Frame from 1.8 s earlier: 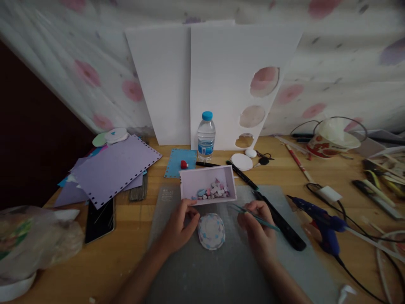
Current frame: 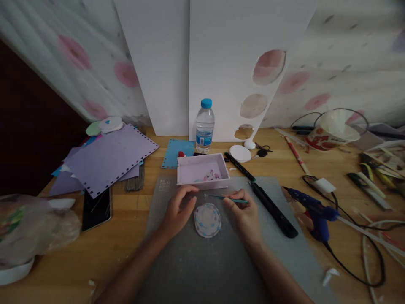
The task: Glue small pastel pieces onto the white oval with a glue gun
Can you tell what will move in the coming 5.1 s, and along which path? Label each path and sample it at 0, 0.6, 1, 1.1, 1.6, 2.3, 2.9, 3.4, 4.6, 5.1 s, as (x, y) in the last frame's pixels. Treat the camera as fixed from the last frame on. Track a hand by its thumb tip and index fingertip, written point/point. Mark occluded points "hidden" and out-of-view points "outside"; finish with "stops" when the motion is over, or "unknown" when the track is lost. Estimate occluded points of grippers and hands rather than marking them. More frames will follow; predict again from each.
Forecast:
teal tweezers: (230, 199) (223, 201) (223, 201) (223, 201) (232, 196) (246, 189) (225, 203) (226, 203) (182, 214) (185, 213)
left hand: (194, 198)/(198, 191) (199, 200)/(201, 201) (199, 200)/(203, 203) (199, 202)/(203, 205) (199, 199)/(202, 203) (198, 198)/(202, 203) (199, 199)/(204, 204) (201, 201)/(205, 205) (184, 195)/(185, 209) (187, 197)/(188, 210)

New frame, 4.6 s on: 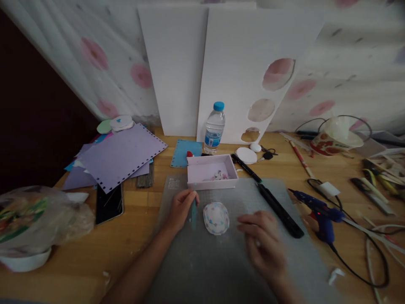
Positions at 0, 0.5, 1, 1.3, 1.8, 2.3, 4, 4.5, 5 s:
teal tweezers: (194, 209) (197, 209) (198, 212) (200, 216) (202, 220) (202, 221) (202, 221) (202, 222) (200, 218)
blue glue gun: (321, 211) (321, 211) (334, 207) (265, 202) (247, 205) (246, 206) (273, 210) (331, 214) (325, 212)
tiny pastel blue piece: hidden hidden (200, 189) (206, 193) (210, 198) (211, 199) (210, 199) (210, 199) (206, 194)
left hand: (195, 192)/(196, 205) (198, 194)/(199, 206) (201, 196)/(201, 209) (205, 201)/(203, 215) (208, 206)/(205, 219) (209, 206)/(206, 220) (208, 207)/(205, 219) (208, 207)/(205, 220) (206, 202)/(205, 216)

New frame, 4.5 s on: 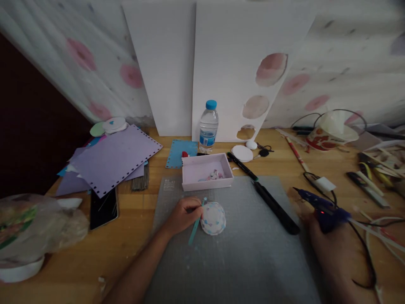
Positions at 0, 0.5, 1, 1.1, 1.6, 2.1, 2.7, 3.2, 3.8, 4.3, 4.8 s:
teal tweezers: (197, 223) (194, 220) (214, 230) (219, 226) (246, 210) (235, 214) (232, 216) (233, 215) (232, 215) (232, 216) (243, 211)
tiny pastel blue piece: (205, 199) (199, 194) (209, 197) (211, 198) (223, 203) (210, 210) (209, 212) stops
left hand: (202, 208)/(200, 221) (200, 203)/(200, 217) (213, 207)/(208, 224) (215, 205)/(210, 224) (209, 214)/(209, 196) (214, 223)/(216, 203) stops
right hand: (307, 212)/(318, 217) (310, 246)/(318, 245) (215, 225)/(211, 227) (218, 220)/(216, 230) (238, 201)/(246, 207) (229, 207)/(240, 214) (226, 209)/(236, 215) (226, 207)/(236, 212) (226, 210)/(235, 214) (226, 210)/(234, 214) (235, 205)/(245, 209)

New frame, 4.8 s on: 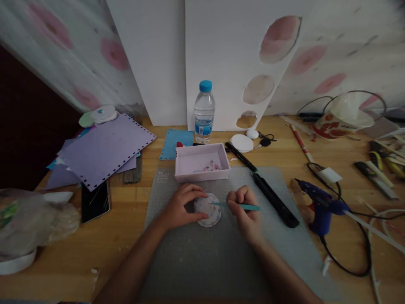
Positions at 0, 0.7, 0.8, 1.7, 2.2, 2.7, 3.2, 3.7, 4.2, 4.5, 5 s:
teal tweezers: (238, 206) (226, 215) (226, 215) (236, 208) (222, 205) (222, 207) (223, 205) (233, 200) (245, 194) (245, 190) (244, 188)
left hand: (208, 217)/(209, 197) (209, 218)/(209, 198) (209, 219)/(209, 198) (208, 219)/(207, 199) (209, 219)/(206, 200) (208, 216)/(206, 201) (207, 215)/(207, 201) (204, 214)/(202, 181) (192, 195)/(195, 187) (192, 195)/(195, 192) (191, 194)/(194, 191)
right hand: (230, 199)/(240, 204) (218, 211)/(225, 213) (218, 210)/(226, 212) (225, 198)/(219, 197) (210, 211)/(209, 210) (210, 208)/(209, 208) (211, 207)/(210, 206) (231, 195)/(223, 197) (248, 192)/(233, 193) (250, 189)/(236, 190) (249, 187)/(236, 189)

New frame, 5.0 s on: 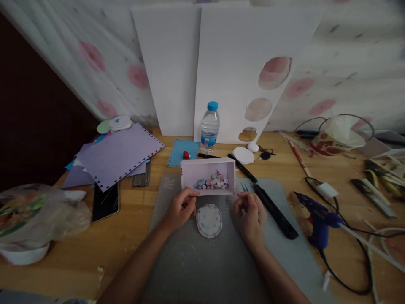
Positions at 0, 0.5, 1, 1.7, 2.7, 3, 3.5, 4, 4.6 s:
teal tweezers: (246, 195) (252, 197) (264, 210) (216, 191) (228, 192) (237, 206) (229, 205) stops
tiny pastel blue piece: hidden hidden hidden hidden (207, 187) (213, 198) (206, 198) stops
left hand: (197, 198)/(199, 196) (196, 198)/(199, 197) (197, 198)/(199, 197) (195, 199)/(200, 198) (195, 197)/(200, 196) (195, 197)/(199, 182) (202, 201)/(208, 192) (203, 199)/(204, 201) (203, 199)/(203, 204)
right hand: (250, 195)/(238, 196) (257, 201)/(248, 197) (263, 208)/(264, 201) (203, 191)/(201, 191) (213, 190)/(214, 190) (228, 203)/(231, 204) (221, 204)/(224, 204) stops

